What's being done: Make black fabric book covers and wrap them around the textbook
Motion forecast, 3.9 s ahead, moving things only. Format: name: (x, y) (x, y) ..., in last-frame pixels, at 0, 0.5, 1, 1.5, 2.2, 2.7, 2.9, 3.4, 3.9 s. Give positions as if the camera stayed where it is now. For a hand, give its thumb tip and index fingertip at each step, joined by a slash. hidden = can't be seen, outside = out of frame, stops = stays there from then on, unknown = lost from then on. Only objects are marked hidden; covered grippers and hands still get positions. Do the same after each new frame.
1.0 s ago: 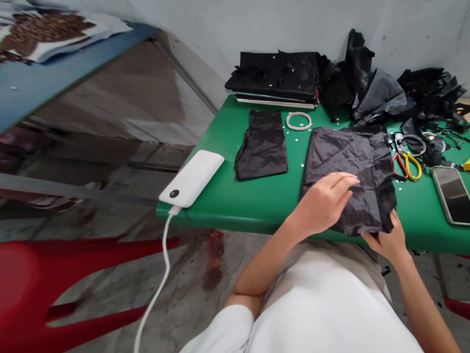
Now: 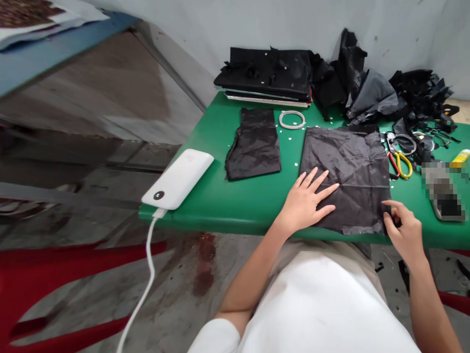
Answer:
large black fabric sheet: (345, 179) (344, 181) (344, 180) (340, 180) stops
left hand: (333, 206)/(338, 185) (334, 209)/(339, 185) (335, 219)/(338, 185) (301, 176)/(299, 159) (308, 180)/(306, 161) (300, 181)/(305, 174) (303, 183)/(306, 174) (330, 202)/(335, 184) (334, 213)/(335, 185)
right hand: (386, 213)/(382, 206) (383, 214)/(376, 199) (351, 194)/(364, 174) (348, 194)/(364, 174) (347, 194)/(364, 176) (341, 194)/(359, 177) (341, 194)/(359, 177) unknown

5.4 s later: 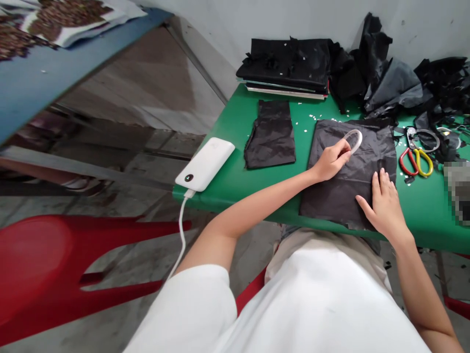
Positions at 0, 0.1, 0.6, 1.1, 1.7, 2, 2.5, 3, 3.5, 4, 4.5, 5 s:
white tape roll: (351, 142) (352, 145) (350, 143) (351, 145) (351, 147) (350, 147) (351, 147) (350, 141) (347, 138) (344, 140) (339, 137) (338, 141)
red and yellow scissors: (414, 158) (414, 158) (414, 158) (414, 158) (414, 158) (414, 158) (414, 158) (409, 149) (410, 151) (391, 139) (367, 145) (365, 151)
left hand: (351, 153)/(348, 155) (353, 155)/(349, 158) (352, 149)/(350, 157) (349, 147)/(349, 154) (348, 151)/(344, 160) (347, 152)/(345, 160) (346, 151)/(351, 150) (345, 152)/(352, 151) (347, 147)/(350, 144) (344, 139)/(346, 140) (340, 129)/(340, 137) (335, 135)/(338, 134)
right hand: (357, 195)/(373, 173) (357, 195)/(374, 174) (361, 141)/(347, 133) (359, 141)/(353, 134) (355, 146)/(350, 138) (355, 146)/(349, 138) (356, 143)/(351, 135) (402, 157)/(418, 147) (406, 163)/(416, 152) (377, 136)/(389, 134) (350, 160)/(370, 139) (354, 159)/(364, 145)

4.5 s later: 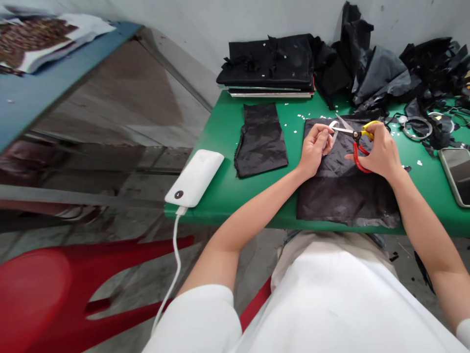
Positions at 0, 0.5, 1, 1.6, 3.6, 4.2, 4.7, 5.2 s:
white tape roll: (328, 134) (328, 138) (327, 145) (326, 146) (278, 137) stops
red and yellow scissors: (358, 139) (357, 146) (357, 144) (357, 145) (402, 148) (407, 149) stops
left hand: (329, 125)/(330, 134) (325, 132)/(328, 131) (330, 136)/(334, 131) (329, 139)/(336, 134) (335, 171)/(339, 164) (356, 211)/(360, 184) (358, 217)/(360, 184) (359, 215)/(360, 184)
right hand: (344, 156)/(361, 132) (348, 155)/(356, 139) (352, 148)/(359, 139) (357, 144)/(362, 146) (400, 142)/(407, 144) (411, 185)/(404, 206) (396, 216)/(395, 213) (391, 212)/(395, 218)

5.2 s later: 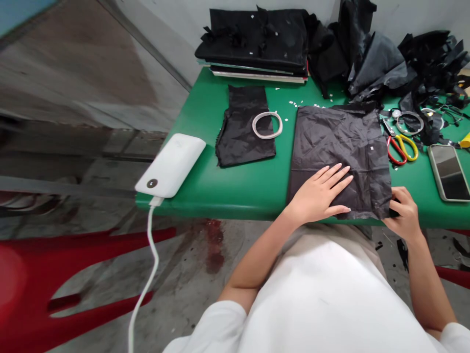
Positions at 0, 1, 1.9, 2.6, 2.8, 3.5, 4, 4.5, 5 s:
left hand: (348, 209)/(352, 178) (349, 210)/(352, 177) (352, 220)/(365, 201) (352, 220)/(361, 205) (348, 210)/(355, 196) (343, 123)/(342, 110) (341, 117)/(342, 113) (343, 124)/(344, 112) (344, 125)/(344, 110)
right hand: (380, 206)/(383, 211) (379, 206)/(388, 219) (379, 201)/(377, 201) (385, 203)/(368, 201) (384, 209)/(370, 201) (377, 196)/(377, 198) (373, 196)/(374, 185) (381, 196)/(377, 194) (349, 208)/(348, 195)

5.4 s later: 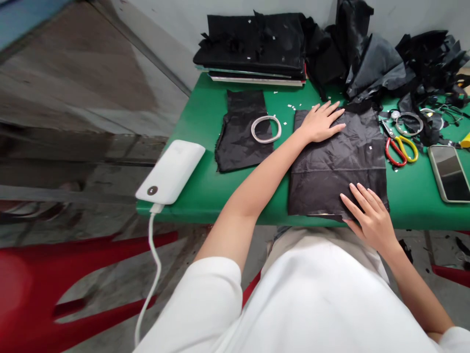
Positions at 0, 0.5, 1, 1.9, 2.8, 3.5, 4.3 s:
small white tape piece: (370, 148) (370, 148) (370, 148) (370, 148) (370, 148) (382, 152) (346, 203)
left hand: (345, 127)/(346, 110) (345, 130)/(345, 112) (345, 131)/(345, 112) (352, 120)/(353, 106) (342, 202)/(351, 183) (345, 202)/(352, 186) (346, 202)/(337, 205)
right hand: (346, 216)/(341, 196) (349, 213)/(339, 199) (350, 212)/(339, 198) (353, 215)/(345, 202) (369, 170)/(362, 165) (391, 157)/(386, 151) (351, 205)/(345, 205)

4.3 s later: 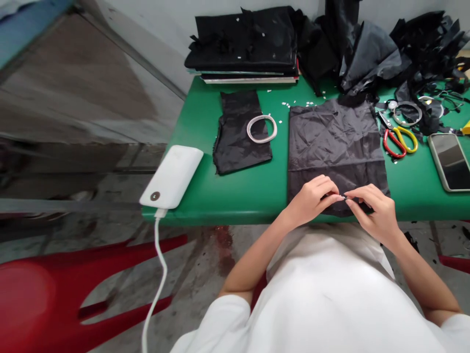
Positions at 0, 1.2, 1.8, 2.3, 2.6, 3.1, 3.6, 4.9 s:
small white tape piece: (344, 198) (397, 190) (398, 203) (398, 205) (398, 205) hidden hidden hidden
left hand: (344, 197)/(336, 200) (343, 199)/(338, 201) (343, 196)/(338, 201) (340, 203)/(341, 201) (335, 213)/(343, 202) (334, 209)/(342, 202) (335, 205)/(343, 204) (333, 213)/(346, 208)
right hand: (350, 200)/(344, 200) (401, 196)/(395, 192) (401, 206)/(398, 207) (400, 208)/(399, 204) (371, 211)/(379, 202) (361, 207)/(356, 199) (361, 207)/(356, 202) (371, 209)/(364, 213)

